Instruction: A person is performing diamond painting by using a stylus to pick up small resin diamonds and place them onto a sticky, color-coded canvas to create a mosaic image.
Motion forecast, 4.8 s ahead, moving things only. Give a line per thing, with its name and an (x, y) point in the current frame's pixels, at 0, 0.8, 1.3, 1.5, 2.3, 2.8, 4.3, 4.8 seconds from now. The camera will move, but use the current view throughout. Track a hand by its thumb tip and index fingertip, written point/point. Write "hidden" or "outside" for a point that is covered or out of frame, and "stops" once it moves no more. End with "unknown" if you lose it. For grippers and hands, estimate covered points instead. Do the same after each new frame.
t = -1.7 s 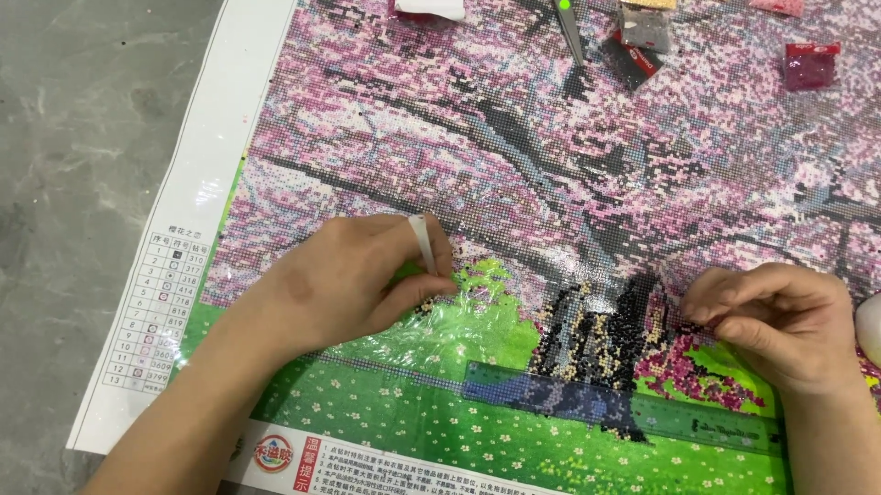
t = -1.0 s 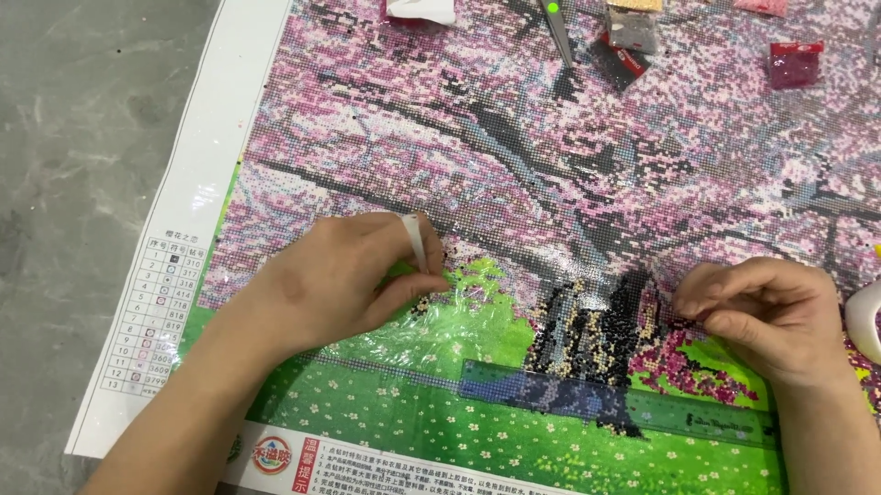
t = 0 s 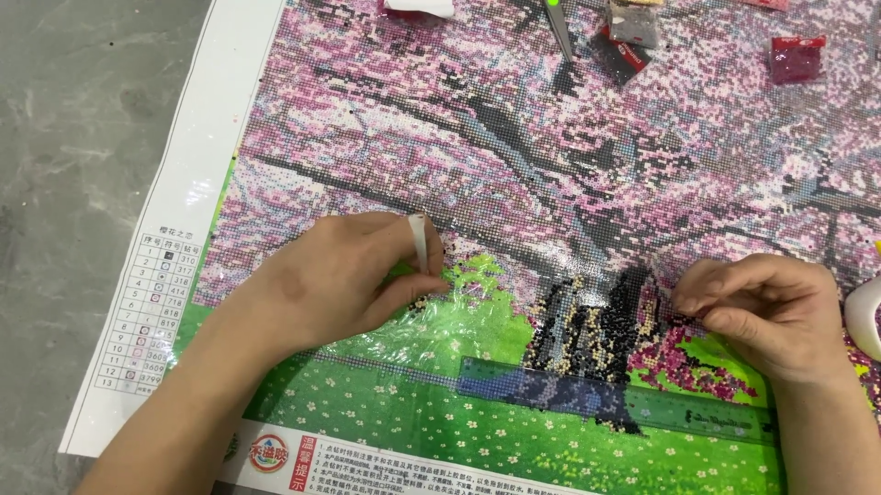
translucent white stylus pen: (423, 252) (391, 251) (592, 345) (740, 413) hidden hidden outside (704, 280)
left hand: (442, 285)/(428, 273) (446, 321)/(432, 288) (651, 434)/(629, 386) outside/(780, 462) unknown
right hand: (709, 321)/(710, 291) (708, 318)/(711, 290) (663, 305)/(663, 280) (662, 305)/(660, 287) outside outside (854, 283)/(865, 259) (750, 249)/(755, 229)

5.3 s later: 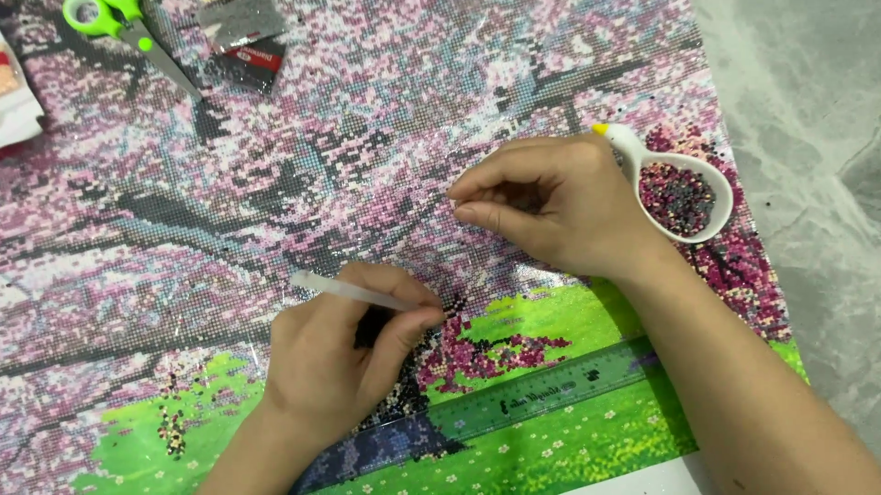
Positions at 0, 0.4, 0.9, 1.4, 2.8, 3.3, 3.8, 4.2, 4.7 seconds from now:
translucent white stylus pen: (369, 296) (389, 299) (404, 303) (416, 310) (197, 361) outside outside hidden outside
left hand: (433, 312)/(420, 296) (448, 316)/(436, 302) (456, 322)/(438, 304) (460, 322)/(444, 304) (344, 344)/(340, 330) unknown
right hand: (454, 213)/(453, 199) (455, 211)/(454, 198) (454, 213)/(454, 192) (455, 211)/(453, 189) (456, 229)/(434, 201) (476, 420)/(453, 369) (458, 442)/(443, 402) (464, 409)/(452, 365) (530, 325)/(521, 273)

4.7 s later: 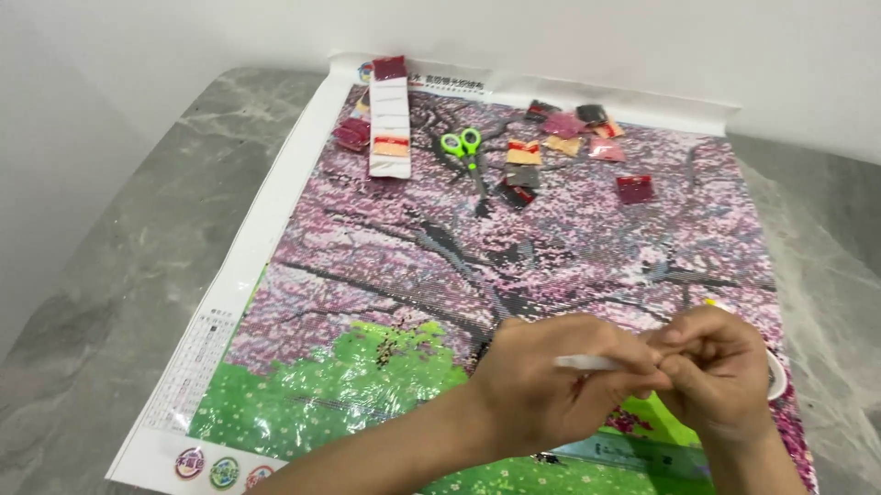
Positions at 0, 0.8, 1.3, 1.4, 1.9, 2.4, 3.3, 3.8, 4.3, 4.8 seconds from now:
translucent white stylus pen: (606, 363) (372, 305) stops
left hand: (652, 376)/(651, 367) (391, 337)/(387, 336) (392, 337)/(389, 335) stops
right hand: (666, 367)/(667, 341) (605, 322)/(603, 297) stops

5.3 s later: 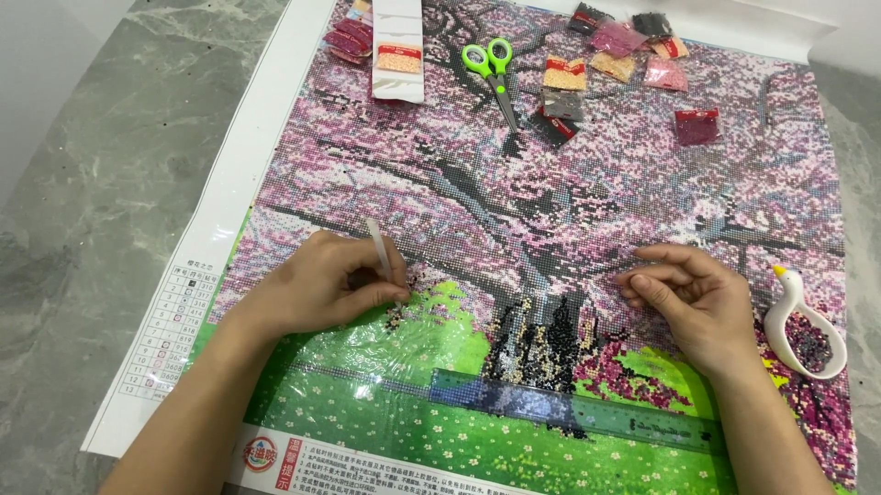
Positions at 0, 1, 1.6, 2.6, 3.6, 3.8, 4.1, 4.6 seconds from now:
translucent white stylus pen: (385, 261) (376, 258) (377, 260) (371, 257) (425, 369) (427, 367) (439, 360) (428, 344)
left hand: (407, 297)/(400, 291) (397, 296)/(392, 289) (396, 299)/(390, 290) (391, 297)/(389, 288) (489, 397)/(469, 378) (490, 396)/(474, 377) (498, 392)/(474, 379) (484, 376)/(461, 360)
right hand: (637, 284)/(638, 253) (636, 285)/(636, 254) (635, 284)/(636, 254) (634, 285)/(634, 254) (536, 408)/(535, 380) (539, 409)/(541, 374) (542, 405)/(545, 371) (541, 421)/(555, 372)

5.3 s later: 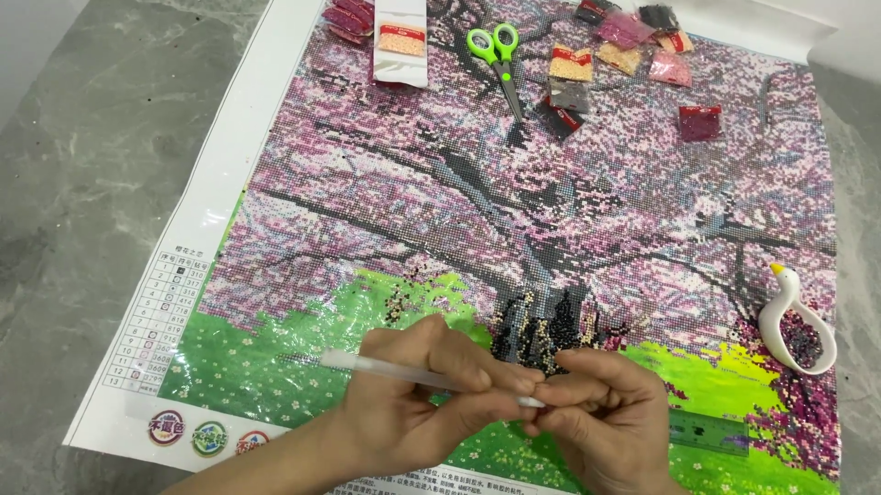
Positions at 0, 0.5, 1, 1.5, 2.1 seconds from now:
translucent white stylus pen: (431, 380) (452, 373) (466, 365) (275, 265) (350, 292)
left hand: (516, 412)/(484, 386) (513, 413)/(485, 380) (513, 398)/(482, 369) (375, 303)/(354, 283) (382, 302)/(372, 294)
right hand: (548, 419)/(560, 356) (558, 421)/(586, 358) (558, 424)/(587, 368) (613, 358)/(598, 353) (622, 279)/(626, 260)

